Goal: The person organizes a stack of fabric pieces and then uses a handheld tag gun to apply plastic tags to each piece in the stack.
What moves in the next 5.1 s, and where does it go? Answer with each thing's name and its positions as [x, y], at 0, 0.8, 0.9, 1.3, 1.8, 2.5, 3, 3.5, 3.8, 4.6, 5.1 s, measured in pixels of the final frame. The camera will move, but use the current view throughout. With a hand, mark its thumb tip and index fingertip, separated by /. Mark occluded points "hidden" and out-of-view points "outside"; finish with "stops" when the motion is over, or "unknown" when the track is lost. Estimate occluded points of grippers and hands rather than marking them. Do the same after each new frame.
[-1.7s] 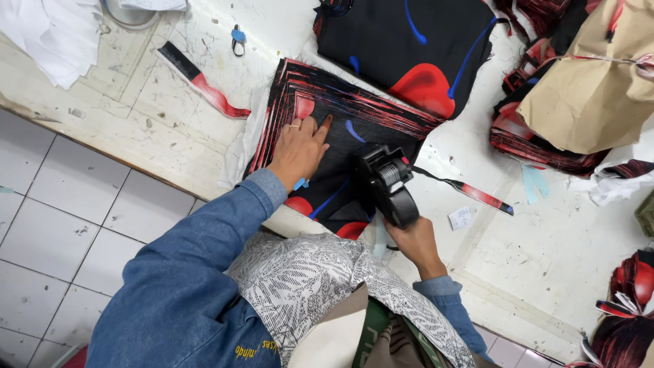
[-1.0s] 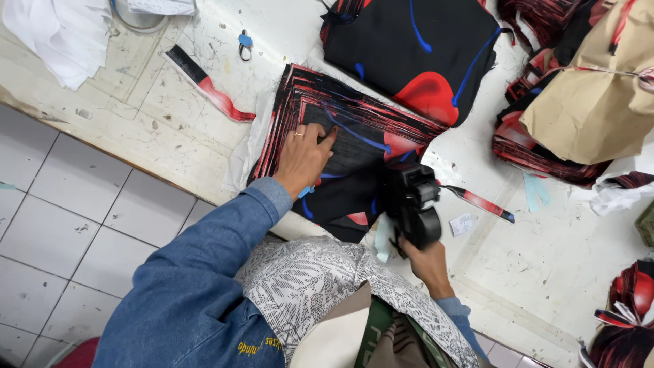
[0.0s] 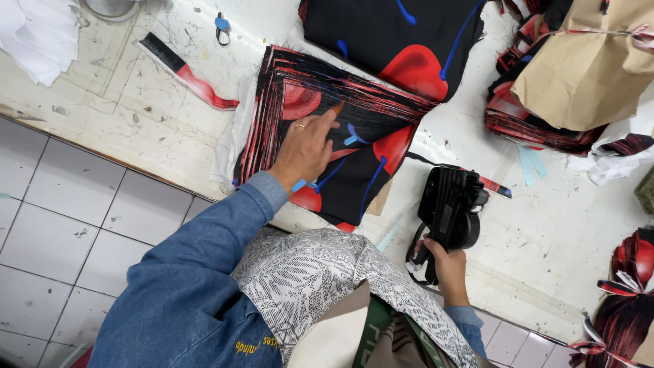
black handheld tag gun: [450, 210] [458, 192] [458, 192] [458, 192] [458, 192] [458, 192] [458, 192] [455, 234] [455, 273] [430, 265] [399, 273]
small blue sticker tag: [350, 140] [352, 182] [352, 187] hidden hidden [379, 138] [356, 139] stops
left hand: [329, 148]/[335, 117] [319, 147]/[324, 114] [318, 144]/[316, 110] [326, 145]/[317, 94] [351, 175]/[342, 100] [339, 158]/[330, 106] [288, 117]/[290, 78] [419, 180]/[407, 169] [444, 249]/[451, 251] [412, 242]/[406, 254] [421, 260]/[429, 224]
right hand: [426, 246]/[424, 242] [356, 158]/[357, 153] [357, 187]/[360, 184] [390, 136]/[391, 132] [379, 150]/[379, 150] [386, 144]/[389, 141] [463, 206]/[489, 192] [419, 279]/[434, 254] [458, 279]/[469, 245] [443, 277]/[435, 288] [429, 285]/[421, 256]

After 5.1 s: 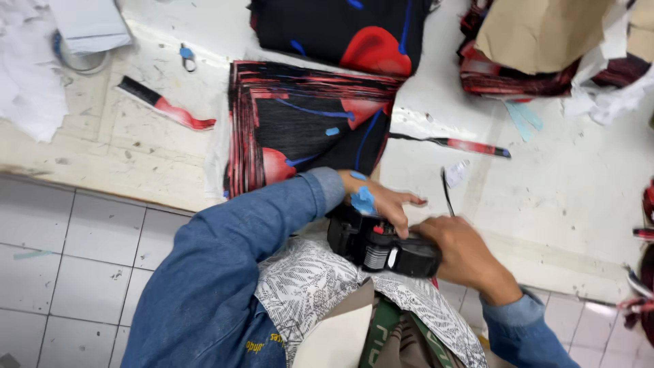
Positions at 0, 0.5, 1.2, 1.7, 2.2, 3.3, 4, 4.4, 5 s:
black handheld tag gun: [382, 248] [470, 194] [410, 182] [362, 166] [407, 161] [406, 158] [367, 157] [405, 153] [369, 158]
stack of black cherry-print fabric pieces: [307, 125] [314, 136] [311, 137] [316, 136] [307, 136] [310, 137] stops
left hand: [409, 236]/[420, 203] [303, 149]/[292, 116] [340, 180]/[334, 174] [304, 143]/[298, 131] [346, 187]/[339, 187] [321, 170]/[314, 169] [309, 152]/[305, 136] [328, 171]/[323, 167] [315, 157]/[310, 146]
right hand: [428, 262]/[415, 234] [450, 249]/[438, 243] [398, 229]/[407, 221] [374, 211]/[384, 202] [402, 207]/[406, 207] [403, 205]/[407, 202] [378, 203]/[390, 191] [398, 197]/[404, 193] [375, 200]/[386, 189]

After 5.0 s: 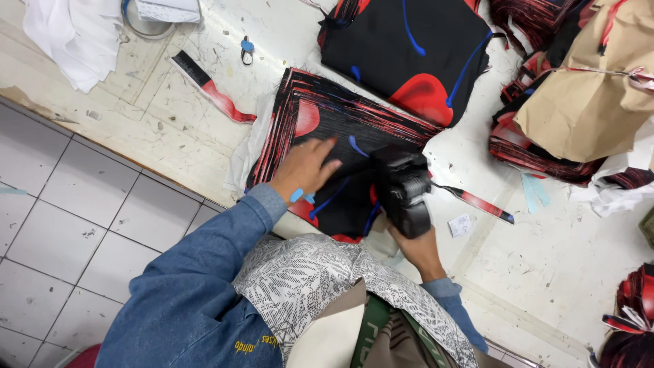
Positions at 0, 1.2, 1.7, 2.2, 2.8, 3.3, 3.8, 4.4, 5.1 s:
black handheld tag gun: [402, 190] [433, 194] [445, 196] [445, 192] [404, 191] [394, 186] [382, 189] [422, 193] [386, 191]
left hand: [342, 172]/[338, 160] [347, 194]/[338, 188] [352, 201]/[345, 196] [351, 201]/[345, 197] [335, 172]/[332, 160] [330, 162]/[327, 143] [324, 162]/[323, 144] [339, 190]/[336, 185] [329, 166]/[327, 148]
right hand: [387, 227]/[399, 218] [405, 235]/[408, 235] [412, 233]/[416, 232] [409, 229]/[413, 229] [383, 231]/[395, 223] [378, 228]/[391, 220] [377, 234]/[389, 226] [396, 236]/[404, 232] [377, 226]/[388, 218]

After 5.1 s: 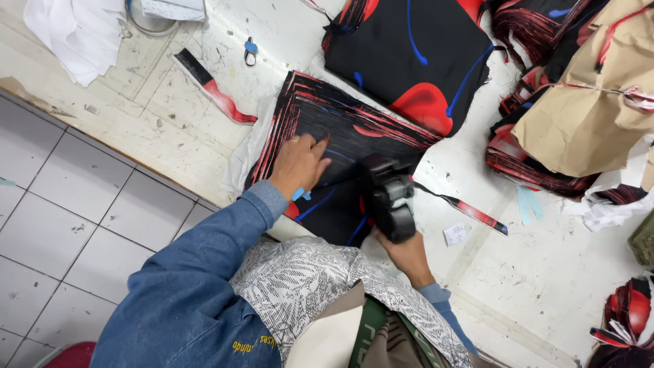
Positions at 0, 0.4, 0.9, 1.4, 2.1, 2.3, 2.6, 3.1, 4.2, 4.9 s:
black handheld tag gun: [388, 197] [405, 194] [383, 198] [391, 201] [424, 192] [404, 204] [389, 197] [385, 202] [433, 191] [424, 196]
left hand: [332, 170]/[331, 152] [341, 180]/[341, 168] [331, 166]/[330, 147] [325, 171]/[325, 158] [347, 193]/[341, 186] [331, 181]/[331, 170] [335, 173]/[335, 154] [325, 174]/[326, 160] [350, 202]/[346, 197] [336, 190]/[334, 183]
right hand: [378, 232]/[389, 224] [383, 232]/[389, 229] [377, 238]/[391, 226] [379, 240]/[388, 234] [396, 231]/[402, 230] [384, 240]/[397, 234] [377, 233]/[388, 229] [377, 239]/[388, 233] [398, 231]/[404, 230] [392, 237]/[398, 234]

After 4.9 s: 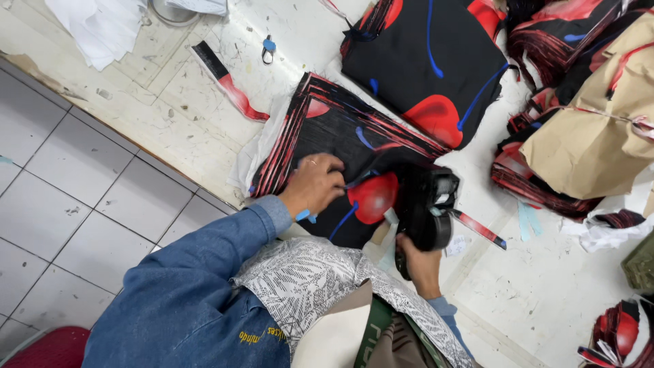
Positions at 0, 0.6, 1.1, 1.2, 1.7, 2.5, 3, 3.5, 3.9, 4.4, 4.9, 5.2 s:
black handheld tag gun: [427, 209] [414, 202] [384, 212] [406, 216] [439, 206] [436, 203] [446, 203] [403, 203] [406, 203] [381, 213] [412, 206] [384, 214]
left hand: [341, 196]/[340, 190] [349, 199]/[346, 190] [337, 177]/[335, 161] [334, 187]/[333, 177] [349, 205]/[344, 200] [343, 197]/[342, 190] [355, 216]/[350, 208] [347, 197]/[343, 190] [345, 192]/[341, 185] [333, 175]/[331, 161] [335, 189]/[335, 180] [333, 177]/[329, 161]
right hand: [393, 247]/[399, 244] [389, 241]/[398, 237] [375, 249]/[387, 242] [384, 249]/[394, 245] [399, 242]/[404, 245] [399, 239]/[402, 244] [398, 234]/[402, 237] [379, 242]/[390, 239] [380, 241]/[389, 239] [371, 250]/[382, 248] [385, 243]/[392, 242] [376, 249]/[387, 243]

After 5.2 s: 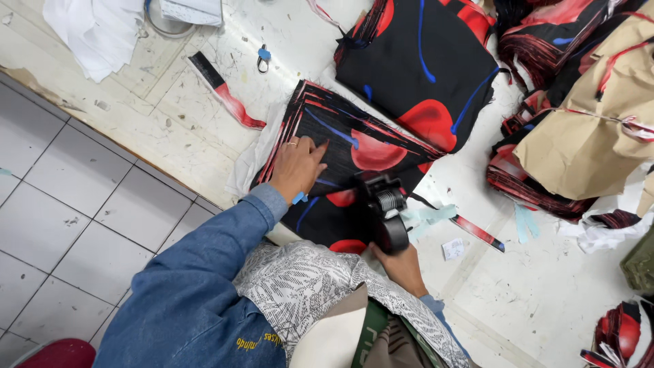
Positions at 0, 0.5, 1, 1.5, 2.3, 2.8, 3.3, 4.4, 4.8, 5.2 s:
black handheld tag gun: [383, 212] [412, 207] [442, 198] [417, 198] [422, 198] [383, 204] [388, 208] [417, 197] [424, 198] [442, 197]
left hand: [331, 175]/[328, 159] [333, 182]/[335, 168] [349, 207]/[344, 201] [350, 206]/[346, 197] [350, 200]/[345, 192] [341, 177]/[341, 160] [329, 172]/[330, 155] [346, 192]/[342, 184] [349, 193]/[344, 188] [355, 207]/[352, 202]
right hand: [374, 247]/[386, 240] [383, 241]/[394, 236] [399, 232]/[404, 235] [387, 239]/[394, 238] [391, 236]/[397, 238] [373, 242]/[383, 243] [374, 244]/[384, 244] [387, 236]/[398, 232] [390, 234]/[400, 234] [400, 231]/[407, 233]

